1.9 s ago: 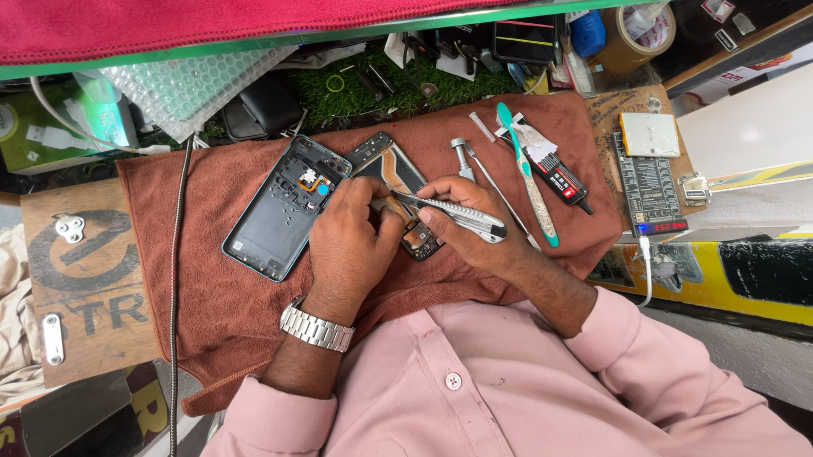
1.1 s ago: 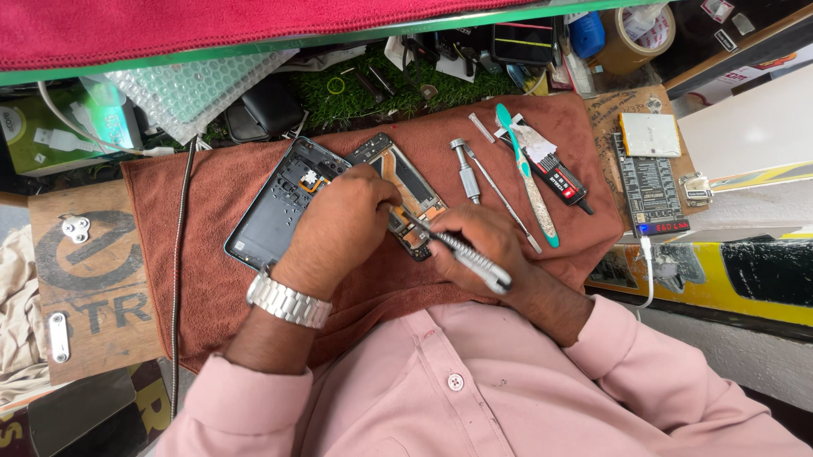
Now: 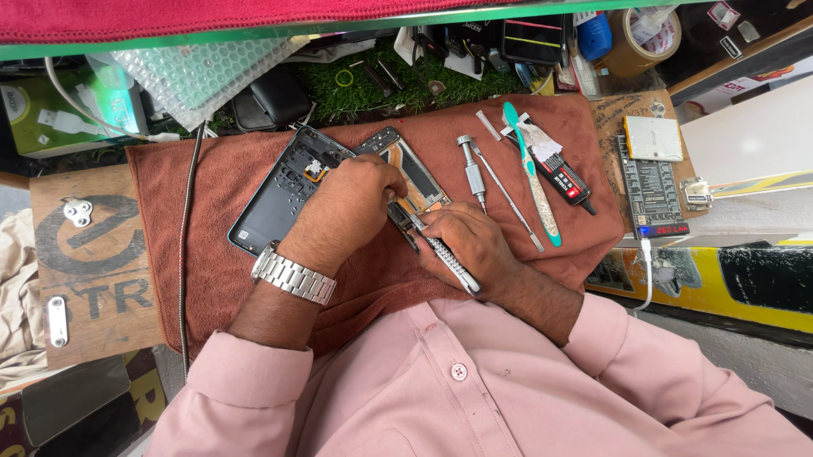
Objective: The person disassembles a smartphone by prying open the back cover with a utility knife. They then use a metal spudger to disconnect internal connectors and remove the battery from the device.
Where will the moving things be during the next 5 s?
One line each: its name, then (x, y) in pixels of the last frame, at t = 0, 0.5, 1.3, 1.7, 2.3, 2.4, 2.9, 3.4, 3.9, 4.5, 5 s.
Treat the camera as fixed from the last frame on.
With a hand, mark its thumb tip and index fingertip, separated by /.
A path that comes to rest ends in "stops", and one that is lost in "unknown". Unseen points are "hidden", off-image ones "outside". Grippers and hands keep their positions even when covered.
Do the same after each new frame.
silver utility knife: (446, 256) (449, 269) (491, 226) (488, 244) (524, 238) (533, 228) (529, 163) (516, 154) stops
small clear plastic scrap: hidden hidden hidden hidden hidden hidden hidden hidden (137, 212) (111, 212) (151, 195)
left hand: (392, 191)/(400, 194) (391, 189)/(399, 195) (399, 211)/(398, 203) (401, 205)/(400, 204) (300, 188)/(284, 178) (248, 179)/(238, 159) (131, 179)/(130, 193) (140, 206)/(134, 223) (154, 214)/(142, 209) (150, 195)/(124, 207) (182, 178)/(152, 159)
right hand: (421, 243)/(430, 231) (426, 251)/(435, 242) (458, 213)/(465, 205) (450, 229)/(462, 217) (480, 231)/(480, 209) (492, 217)/(500, 201) (556, 188)/(522, 166) (434, 220)/(428, 207) (434, 219)/(428, 213) (424, 215)/(436, 206) (421, 229)/(420, 213)

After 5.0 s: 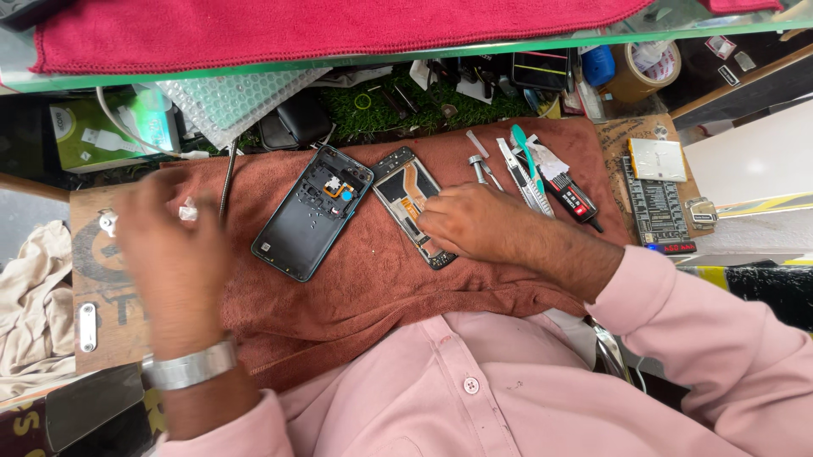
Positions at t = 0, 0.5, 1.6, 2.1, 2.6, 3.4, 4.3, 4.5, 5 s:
silver utility knife: (525, 180) (525, 180) (525, 180) (525, 180) (525, 180) (523, 176) (674, 186) (670, 214) (724, 274)
phone midframe chassis: (412, 206) (413, 206) (432, 230) (440, 238) (441, 206) (391, 195) (404, 230) (406, 234) (468, 301)
phone display panel: hidden hidden hidden hidden (443, 205) (392, 194) (406, 232) (409, 238) (470, 304)
left hand: (213, 195)/(188, 178) (423, 241)/(405, 207) (430, 274)/(435, 196) (431, 251)/(445, 222) (416, 211)/(416, 174) (405, 201)/(388, 162) (415, 202)/(398, 197) (411, 198)/(402, 197) (474, 247)/(493, 219)
right hand: (435, 246)/(434, 230) (432, 223)/(432, 210) (459, 224)/(456, 218) (463, 236)/(459, 230) (549, 181)/(547, 173) (507, 189)/(517, 173) (611, 205)/(595, 155) (618, 207)/(582, 202) (580, 261)/(578, 239)

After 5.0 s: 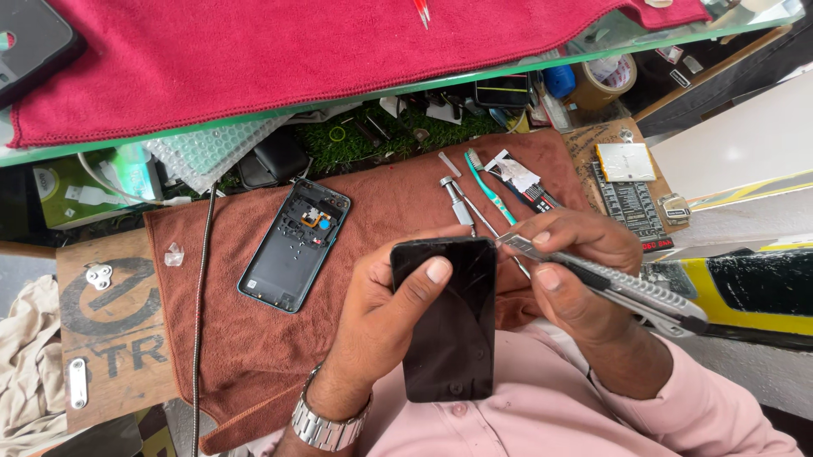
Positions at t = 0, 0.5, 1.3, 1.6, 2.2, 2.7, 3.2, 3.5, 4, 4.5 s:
silver utility knife: (612, 283) (614, 295) (631, 301) (642, 285) (627, 277) (595, 248) (587, 306) (586, 308) (569, 271) (559, 274)
left hand: (444, 266)/(462, 237) (448, 270)/(461, 261) (468, 288)/(475, 270) (475, 317)/(477, 273) (463, 334)/(469, 274) (393, 244)/(461, 279) (403, 242)/(449, 270) (407, 240)/(453, 268) (397, 239)/(439, 257) (388, 237)/(427, 249)
right hand: (545, 269)/(542, 248) (539, 276)/(547, 255) (537, 278)/(536, 266) (541, 280)/(543, 264) (549, 280)/(544, 265) (540, 263)/(529, 255) (519, 292)/(521, 278) (519, 296)/(524, 282) (512, 278)/(507, 268) (507, 277)/(502, 273)

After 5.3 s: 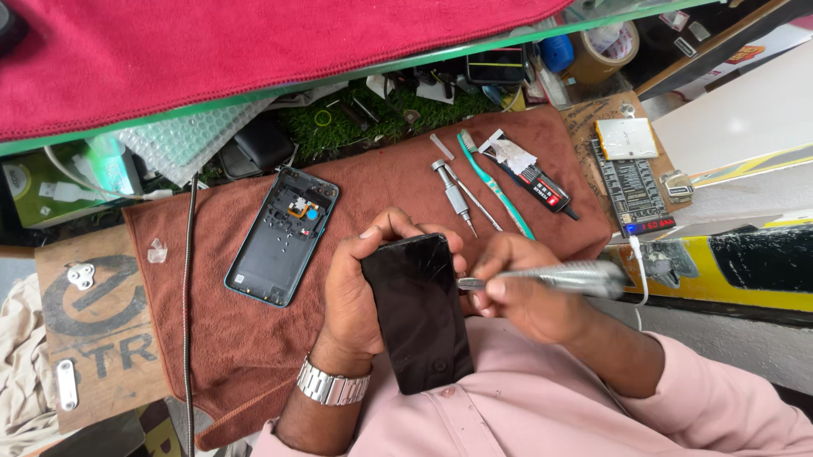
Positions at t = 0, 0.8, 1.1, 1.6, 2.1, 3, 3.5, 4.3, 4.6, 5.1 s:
silver utility knife: (549, 278) (541, 292) (538, 291) (533, 300) (503, 260) (471, 286) (480, 262) (489, 273) (491, 259) (503, 266)
phone midframe chassis: (419, 312) (406, 307) (400, 303) (386, 306) (378, 301) (358, 224) (370, 220) (378, 223) (378, 222) (384, 228)
phone display panel: (419, 312) (406, 307) (400, 303) (386, 306) (378, 301) (353, 230) (361, 228) (365, 227) (366, 226) (369, 232)
left hand: (369, 229)/(412, 240) (355, 224)/(393, 232) (350, 221)/(386, 230) (326, 222)/(367, 232) (311, 219)/(352, 228) (381, 227)/(331, 190) (378, 224)/(335, 186) (379, 226)/(337, 189) (377, 228)/(335, 188) (372, 228)/(329, 189)
right hand: (495, 283)/(490, 275) (484, 295)/(482, 283) (479, 292)/(478, 283) (468, 300)/(469, 290) (457, 267)/(451, 266) (411, 269)/(410, 254) (421, 256)/(418, 244) (428, 261)/(428, 251) (427, 252)/(426, 245) (437, 262)/(436, 259)

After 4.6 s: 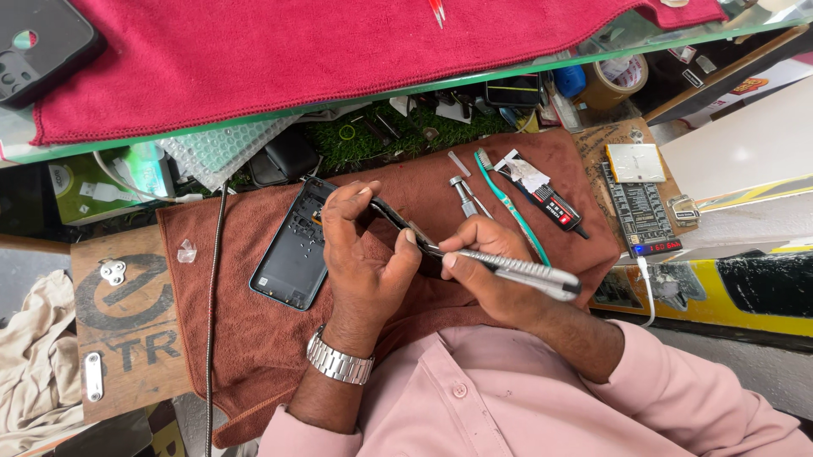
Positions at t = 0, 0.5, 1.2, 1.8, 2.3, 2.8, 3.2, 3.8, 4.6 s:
silver utility knife: (511, 269) (521, 277) (525, 276) (545, 272) (542, 316) (481, 258) (468, 259) (492, 241) (504, 227)
phone midframe chassis: (406, 228) (410, 235) (410, 235) (404, 239) (403, 238) (413, 248) (415, 233) (435, 219) (443, 231)
phone display panel: (395, 232) (397, 239) (400, 242) (400, 246) (399, 244) (404, 248) (389, 250) (392, 211) (400, 246)
left hand: (404, 234)/(369, 194) (399, 234)/(362, 195) (395, 233)/(354, 192) (385, 231)/(347, 193) (382, 233)/(343, 194) (405, 249)/(384, 199) (388, 250)/(388, 195) (414, 246)/(388, 194) (357, 209)/(374, 186)
right hand: (449, 260)/(447, 254) (457, 271)/(456, 267) (469, 270)/(464, 270) (505, 274)/(496, 266) (488, 288)/(495, 284) (422, 276)/(440, 237) (435, 261)/(433, 229) (442, 233)/(454, 207) (457, 208)/(447, 206)

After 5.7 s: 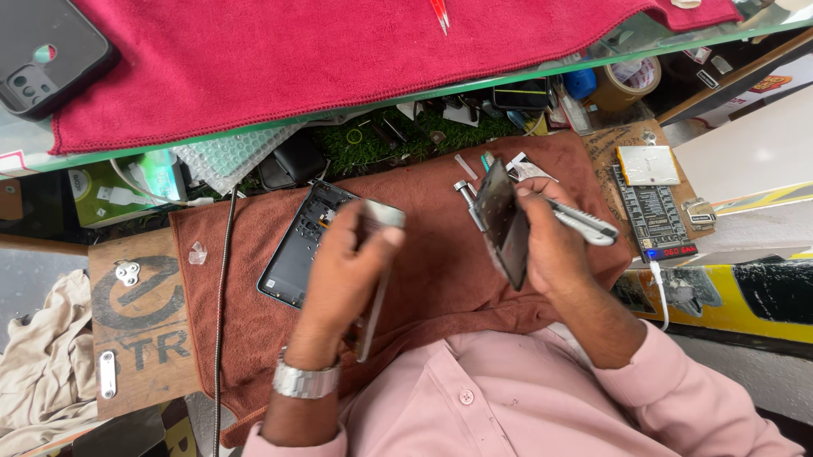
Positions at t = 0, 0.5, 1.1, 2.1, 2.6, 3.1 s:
silver utility knife: (572, 220) (571, 242) (566, 244) (528, 298) (522, 278) (526, 280)
phone midframe chassis: (503, 223) (486, 235) (476, 244) (444, 264) (448, 272) (457, 257)
phone display panel: (377, 273) (360, 225) (241, 33) (225, 56) hidden hidden
left hand: (391, 230)/(376, 204) (256, 214)/(321, 163) (299, 131)/(257, 75) (390, 229)/(386, 238) (390, 245)/(385, 248) (325, 227)/(329, 241)
right hand: (522, 191)/(517, 190) (518, 232)/(517, 216) (508, 235)/(506, 219) (475, 278)/(475, 265) (475, 263)/(470, 252) (486, 256)/(487, 244)

